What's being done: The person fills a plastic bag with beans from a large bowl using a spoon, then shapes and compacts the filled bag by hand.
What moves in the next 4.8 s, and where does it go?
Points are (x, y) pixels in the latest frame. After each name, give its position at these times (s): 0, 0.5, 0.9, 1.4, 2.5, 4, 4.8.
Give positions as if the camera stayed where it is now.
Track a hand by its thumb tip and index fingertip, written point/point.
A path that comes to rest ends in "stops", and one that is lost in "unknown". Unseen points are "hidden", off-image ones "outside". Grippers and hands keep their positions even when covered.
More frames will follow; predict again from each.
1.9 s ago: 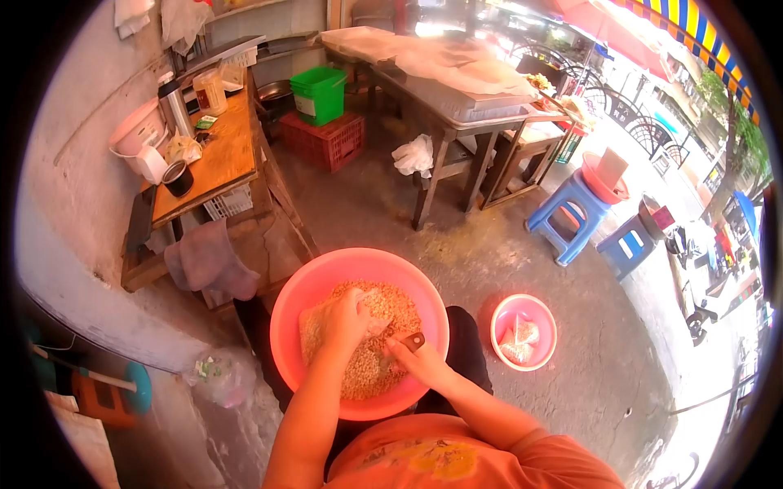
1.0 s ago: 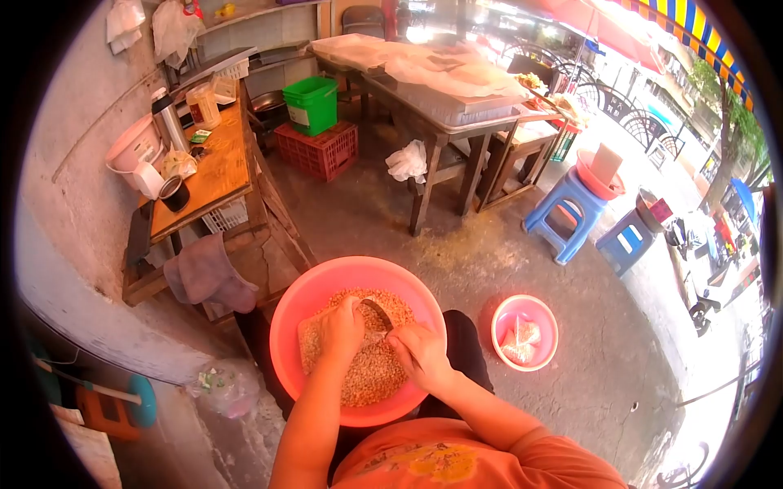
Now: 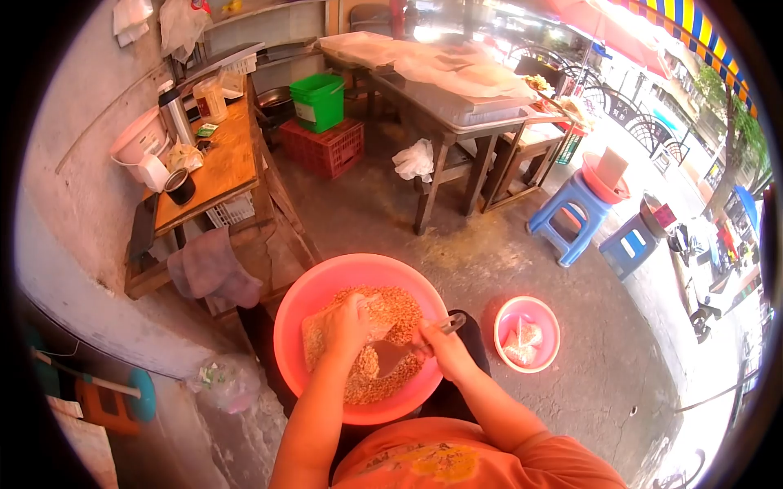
large metal spoon: (410, 346) (393, 320) (412, 324) (392, 358) (420, 344) (384, 332) (395, 358)
right hand: (423, 321)/(415, 342) (402, 335)/(405, 335) (420, 332)/(420, 335) (391, 345)/(390, 360) (432, 331)/(429, 345) (388, 347)/(394, 345) (403, 333)/(399, 351)

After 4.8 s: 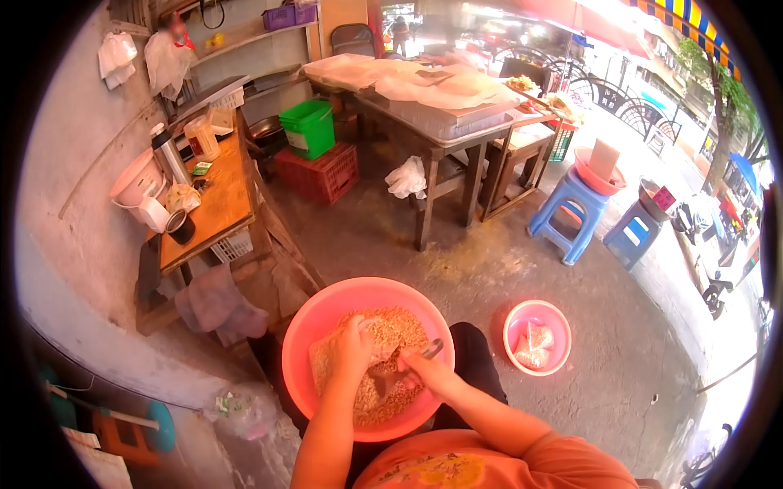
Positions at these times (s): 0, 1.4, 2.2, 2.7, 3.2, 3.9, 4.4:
large metal spoon: (399, 375) (382, 383) (379, 348) (407, 378) (408, 369) (383, 348) (389, 383)
right hand: (404, 351)/(402, 369) (381, 371)/(381, 385) (390, 366)/(390, 364) (404, 363)/(412, 372) (421, 339)/(420, 358) (393, 364)/(397, 362) (384, 375)/(387, 384)

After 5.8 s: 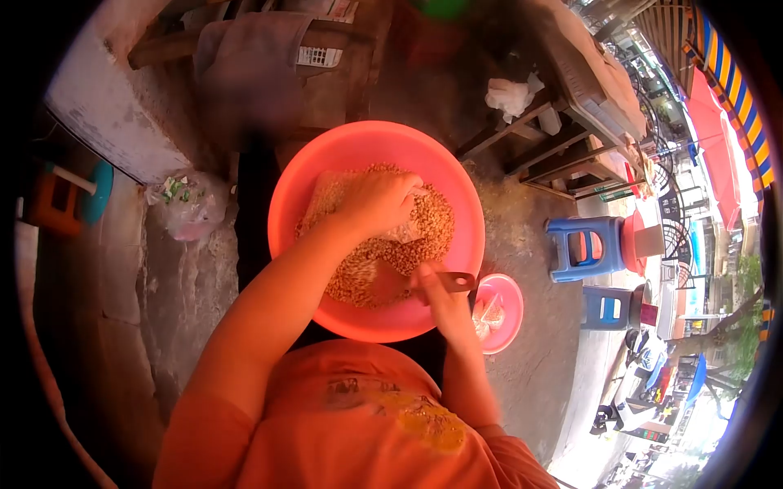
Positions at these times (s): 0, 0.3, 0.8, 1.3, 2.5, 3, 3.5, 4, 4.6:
large metal spoon: (414, 282) (415, 275) (437, 246) (444, 282) (442, 245) (393, 274) (471, 259) (449, 249) (389, 273)
right hand: (426, 265)/(416, 285) (444, 255)/(432, 275) (440, 259)/(432, 264) (464, 266)/(452, 284) (452, 260)/(447, 259) (403, 262)/(391, 279) (517, 255)/(498, 267) (452, 264)/(452, 260) (397, 260)/(385, 275)

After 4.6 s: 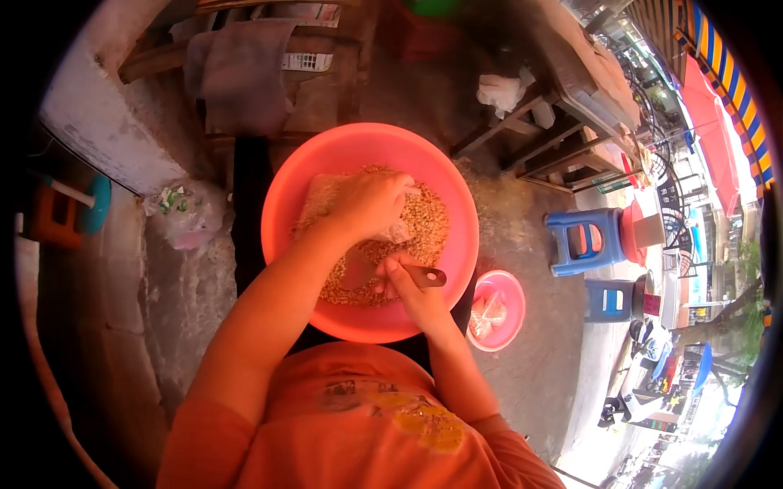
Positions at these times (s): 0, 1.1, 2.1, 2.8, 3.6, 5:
large metal spoon: (384, 273) (450, 273) (464, 243) (412, 273) (468, 249) (462, 259)
right hand: (391, 259)/(381, 275) (474, 256)/(457, 277) (494, 249)/(471, 256) (422, 261)/(411, 273) (506, 251)/(484, 260) (506, 250)/(486, 266)

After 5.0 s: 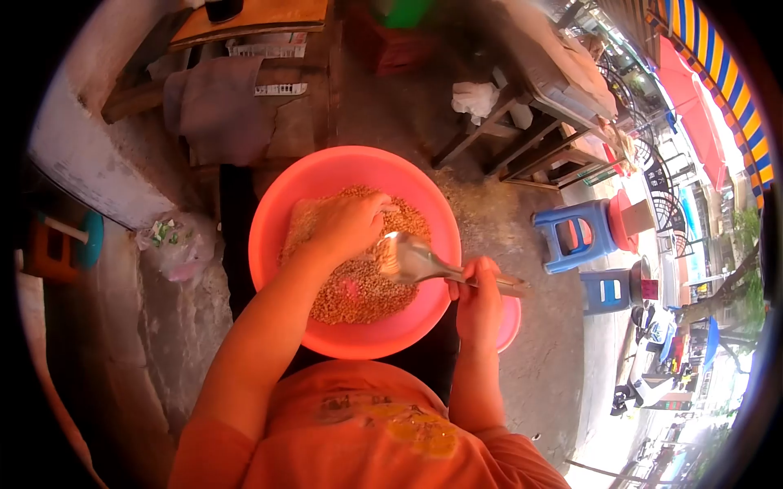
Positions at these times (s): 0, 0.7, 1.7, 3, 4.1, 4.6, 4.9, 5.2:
large metal spoon: (443, 271) (396, 252) (397, 227) (408, 249) stops
right hand: (486, 258)/(467, 276) (390, 285)/(395, 280) (404, 255)/(397, 240) stops

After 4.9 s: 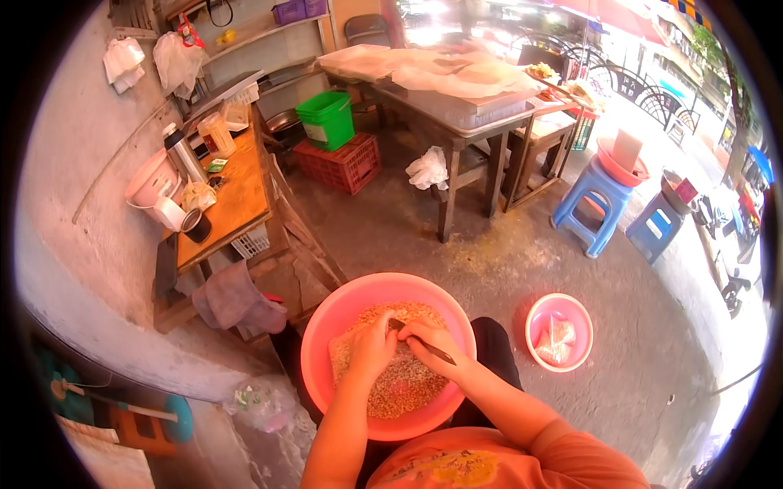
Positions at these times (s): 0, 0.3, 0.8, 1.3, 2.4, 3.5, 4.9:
large metal spoon: (416, 339) (415, 339) (415, 339) (414, 338) (412, 339) (402, 386) (438, 361)
right hand: (411, 339)/(404, 336) (410, 342)/(405, 337) (408, 343)/(403, 337) (408, 342)/(403, 336) (407, 346)/(403, 329) (397, 378)/(399, 381) (436, 349)/(439, 352)

